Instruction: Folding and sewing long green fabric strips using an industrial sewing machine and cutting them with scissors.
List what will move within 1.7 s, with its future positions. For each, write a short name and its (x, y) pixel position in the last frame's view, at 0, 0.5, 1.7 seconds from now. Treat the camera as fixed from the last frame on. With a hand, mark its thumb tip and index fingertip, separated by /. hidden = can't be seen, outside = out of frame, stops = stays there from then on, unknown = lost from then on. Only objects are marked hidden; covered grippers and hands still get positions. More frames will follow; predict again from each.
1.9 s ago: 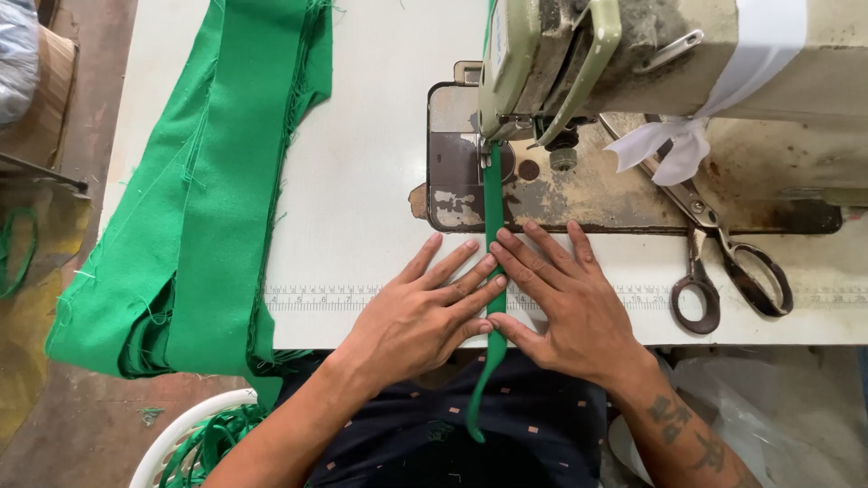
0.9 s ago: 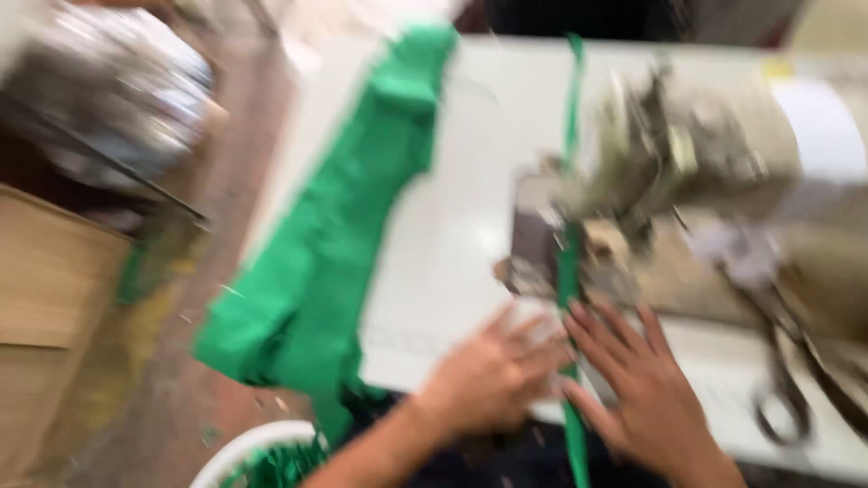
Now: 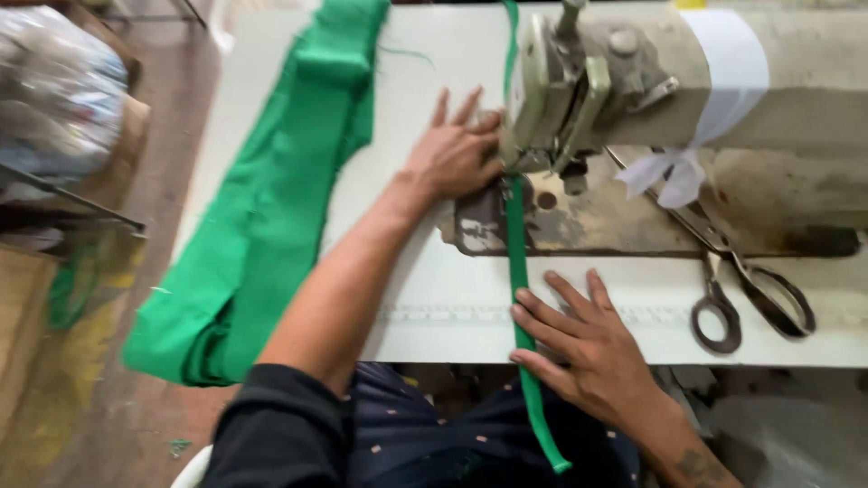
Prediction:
narrow sewn green fabric strip: (515, 230) (522, 226) (518, 193)
left hand: (507, 166)/(508, 144) (516, 123)/(525, 84) unknown
right hand: (519, 358)/(512, 307) (516, 317)/(516, 266) (515, 304)/(512, 264)

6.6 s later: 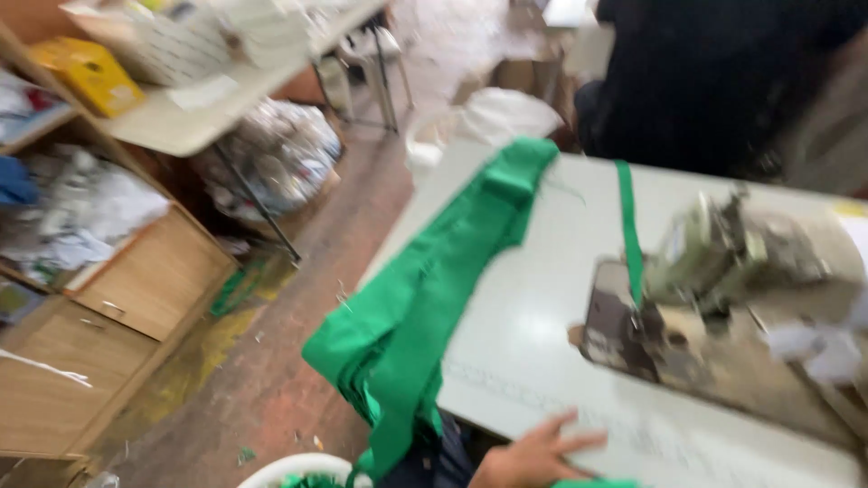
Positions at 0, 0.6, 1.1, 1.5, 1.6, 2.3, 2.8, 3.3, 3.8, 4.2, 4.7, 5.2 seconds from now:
wide green fabric strip: (597, 484) (637, 430) (631, 444) (656, 444) (656, 446) (714, 464) (700, 465) (680, 450) (683, 440) (637, 470) (644, 475) (685, 454)
left hand: (557, 478)/(596, 480) (689, 426)/(715, 392) (692, 389)/(704, 380) (699, 372)/(658, 383) (704, 372)/(659, 378) (651, 412)/(710, 404) (674, 426)/(689, 411) (657, 390)/(657, 341) (648, 381)/(659, 390) (646, 381)/(665, 390) (666, 382)/(665, 359) (678, 299)/(713, 262)
right hand: outside/(687, 464) (678, 441)/(650, 413) (654, 412)/(655, 407) (684, 402)/(670, 429) (686, 402)/(670, 427) (726, 393)/(722, 396) (701, 407)/(693, 403) (683, 406)/(685, 397) (662, 404)/(681, 393) (666, 425)/(668, 408) (666, 406)/(666, 387) (673, 396)/(673, 397)

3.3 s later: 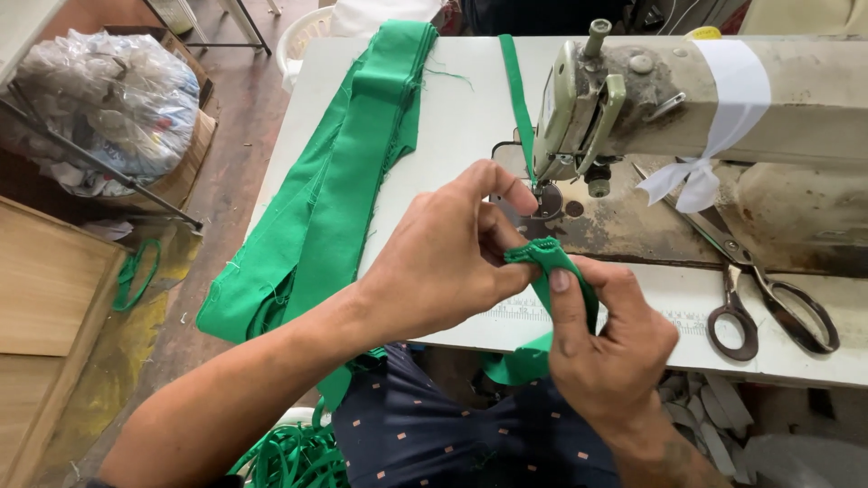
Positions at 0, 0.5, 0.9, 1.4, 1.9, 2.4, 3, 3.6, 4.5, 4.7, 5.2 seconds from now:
wide green fabric strip: (563, 319) (566, 309) (527, 349) (537, 349) (563, 316) (562, 286) (541, 306) (543, 339) (544, 349) stops
left hand: (534, 268)/(528, 218) (528, 261)/(540, 267) (526, 261)/(548, 265) (541, 258)/(543, 234) (539, 168)/(567, 117) (510, 203)/(521, 161) (504, 237)/(511, 214) (539, 286)/(523, 229) (519, 262)/(515, 252) (532, 266)/(540, 239) (535, 262)/(545, 232)
right hand: (564, 275)/(567, 266) (545, 279)/(559, 264) (548, 299)/(546, 283) (552, 280)/(546, 262) (558, 268)/(560, 269) (542, 283)/(572, 276) (548, 310)/(552, 304) (534, 372)/(539, 339) (540, 283)/(537, 245) (548, 259)/(541, 228) (547, 259)/(545, 227)

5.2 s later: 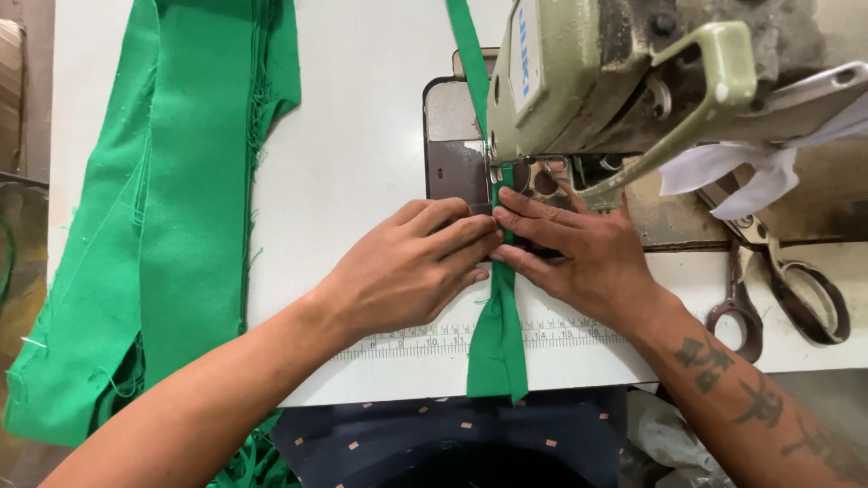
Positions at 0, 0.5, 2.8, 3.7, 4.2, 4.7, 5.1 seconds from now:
narrow sewn green fabric strip: (471, 54) (471, 54) outside hidden hidden hidden hidden
wide green fabric strip: (499, 325) (506, 300) (483, 349) (483, 349) (517, 301) (532, 383) (536, 368)
left hand: (491, 275)/(502, 230) (446, 144)/(476, 126) outside unknown
right hand: (504, 247)/(500, 212) (523, 217)/(529, 183) unknown

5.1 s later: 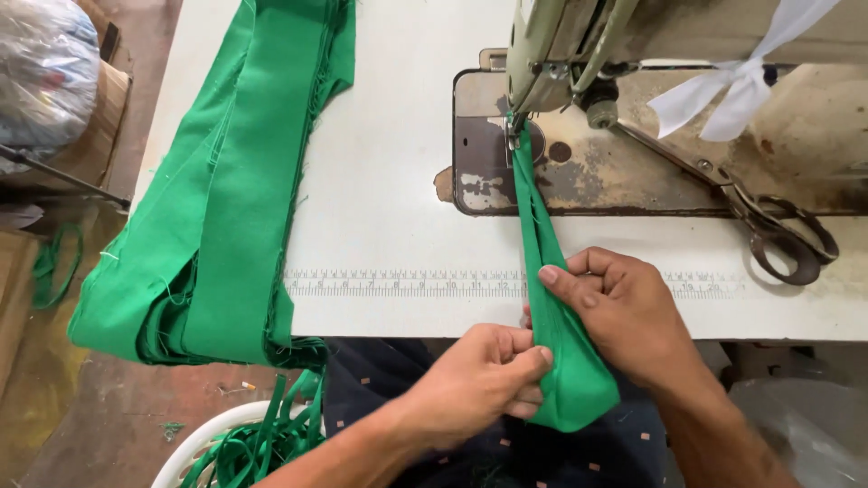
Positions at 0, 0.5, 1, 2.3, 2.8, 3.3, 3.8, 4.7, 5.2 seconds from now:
wide green fabric strip: (559, 325) (537, 298) (524, 290) (531, 291) (531, 276) (540, 282) (547, 287) (541, 294) (528, 259)
left hand: (551, 351)/(521, 375) (540, 264)/(535, 289) (531, 274)/(536, 292) (518, 254)/(541, 217) (510, 214)/(530, 187) (485, 191)/(505, 138) (528, 307)/(576, 332) (538, 264)/(553, 279) (532, 260)/(556, 292)
right hand: (546, 273)/(547, 293) (551, 269)/(555, 291) (535, 278)/(544, 284) (518, 283)/(518, 258) (520, 253)/(512, 230) unknown

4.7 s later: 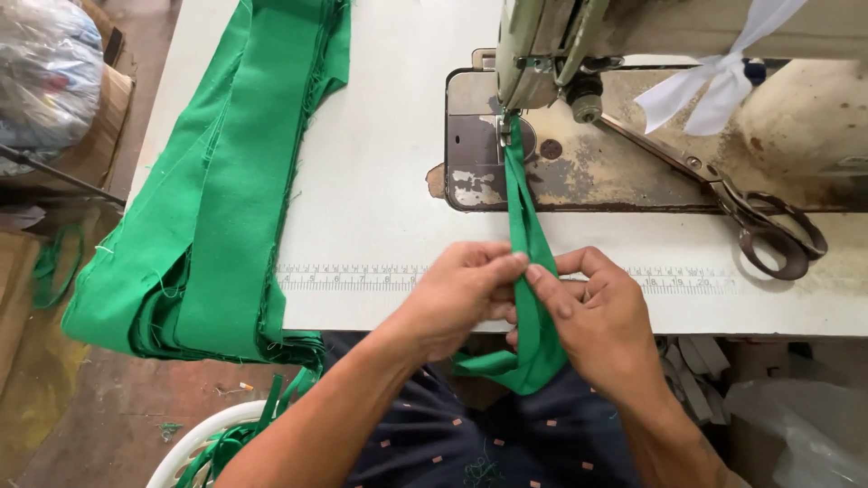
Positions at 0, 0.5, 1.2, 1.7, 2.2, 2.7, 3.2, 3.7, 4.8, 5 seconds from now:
wide green fabric strip: (534, 291) (520, 257) (523, 266) (520, 249) (519, 259) (551, 344) (539, 326) (538, 284) (522, 252) (524, 249)
left hand: (529, 261)/(545, 276) (524, 257)/(547, 288) (520, 260)/(535, 217) (506, 232)/(530, 203) (507, 202)/(526, 161) (476, 277)/(575, 315) (538, 312)/(547, 331) (501, 257)/(506, 269) (497, 222)/(469, 255) (512, 226)/(538, 188)
right hand: (512, 271)/(517, 281) (519, 307)/(524, 291) (531, 294)/(511, 274) (524, 260)/(505, 241) (515, 302)/(555, 269) (603, 429)/(624, 440) (611, 300)/(610, 335) (558, 273)/(548, 284) (527, 294)/(512, 271) (533, 293)/(513, 280)

